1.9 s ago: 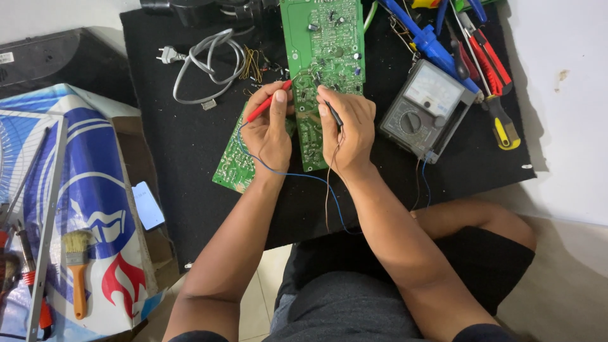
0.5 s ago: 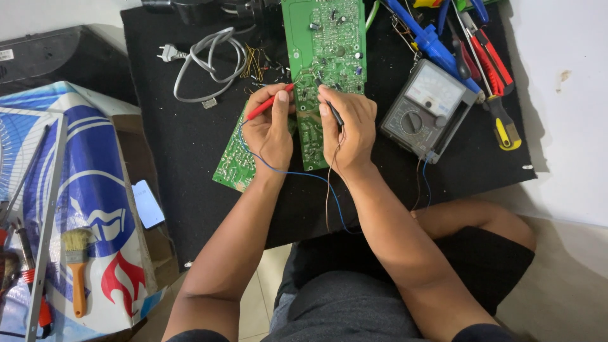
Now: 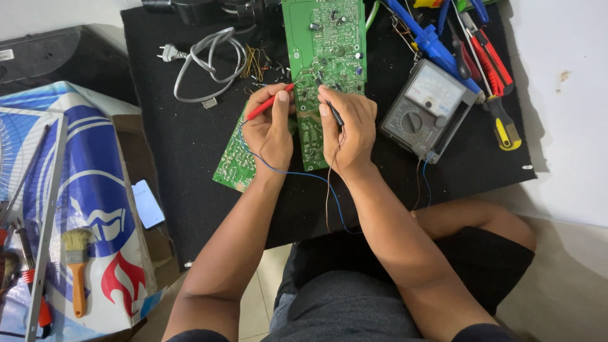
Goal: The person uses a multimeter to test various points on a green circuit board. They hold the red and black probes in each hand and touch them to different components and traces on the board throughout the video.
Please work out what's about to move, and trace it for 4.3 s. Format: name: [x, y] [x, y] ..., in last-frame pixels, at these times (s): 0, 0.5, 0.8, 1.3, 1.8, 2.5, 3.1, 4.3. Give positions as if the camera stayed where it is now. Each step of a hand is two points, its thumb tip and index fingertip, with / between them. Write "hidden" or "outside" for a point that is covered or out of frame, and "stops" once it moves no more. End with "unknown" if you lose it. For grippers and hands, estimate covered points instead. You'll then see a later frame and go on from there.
red multimeter probe: [270, 102] [268, 101] [264, 96] [279, 105] [280, 105] [299, 115] [309, 121] [314, 127]
black multimeter probe: [332, 106] hidden hidden hidden [387, 139] [385, 145] [385, 137] [376, 141]
left hand: [284, 92]/[284, 87] [287, 91]/[287, 89] [280, 84]/[277, 81] [293, 95]/[292, 92] [296, 97]/[292, 94] [315, 107]/[309, 99] [328, 113]/[325, 104] [328, 120]/[330, 109]
right hand: [323, 105]/[319, 87] [322, 103]/[319, 88] [334, 102]/[331, 83] [346, 114]/[344, 94] [372, 135]/[377, 126] [373, 136]/[377, 132] [377, 132]/[378, 122] [372, 145]/[370, 130]

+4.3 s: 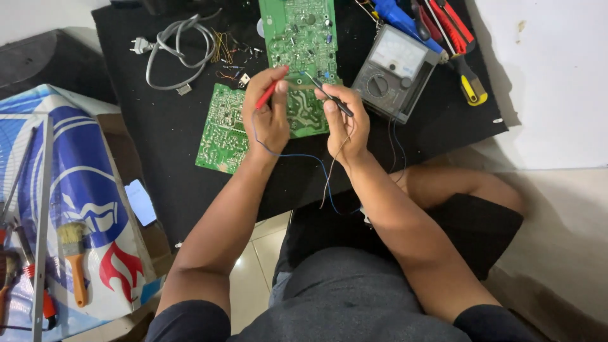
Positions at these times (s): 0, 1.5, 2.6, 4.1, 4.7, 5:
black multimeter probe: [333, 98] [332, 100] [317, 96] [330, 107] [318, 100] [317, 99]
left hand: [283, 81]/[284, 71] [270, 81]/[278, 77] stops
right hand: [329, 102]/[326, 88] [326, 102]/[326, 91] [314, 104]/[311, 86] [317, 108]/[324, 100] [315, 105]/[311, 92] [314, 104]/[310, 90]

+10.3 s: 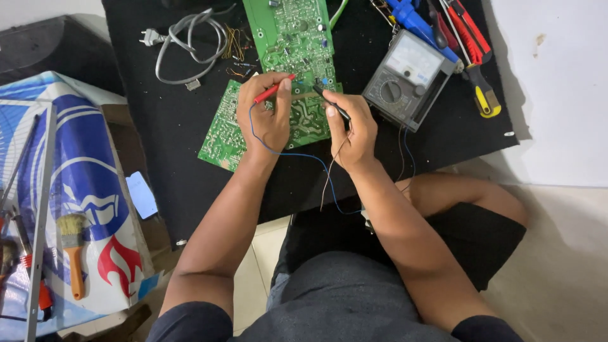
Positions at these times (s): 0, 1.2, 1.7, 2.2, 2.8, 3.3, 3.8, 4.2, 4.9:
red multimeter probe: [274, 89] [289, 94] [290, 93] [291, 91] [288, 92] [284, 92] stops
black multimeter probe: [332, 102] [342, 98] [341, 97] [347, 103] [356, 97] [353, 98] [354, 105] [350, 105] [348, 104]
left hand: [285, 80]/[287, 78] [303, 90]/[306, 81] [305, 91]/[306, 80] [304, 89]/[308, 78] [300, 89]/[304, 80] [300, 84]/[300, 78] [299, 87]/[302, 78] [296, 86]/[299, 78] [293, 85]/[297, 77]
right hand: [330, 105]/[324, 93] [337, 104]/[336, 88] [338, 102]/[335, 88] [339, 103]/[339, 90] [351, 103]/[352, 86] [347, 100]/[348, 84] [346, 106]/[346, 97] stops

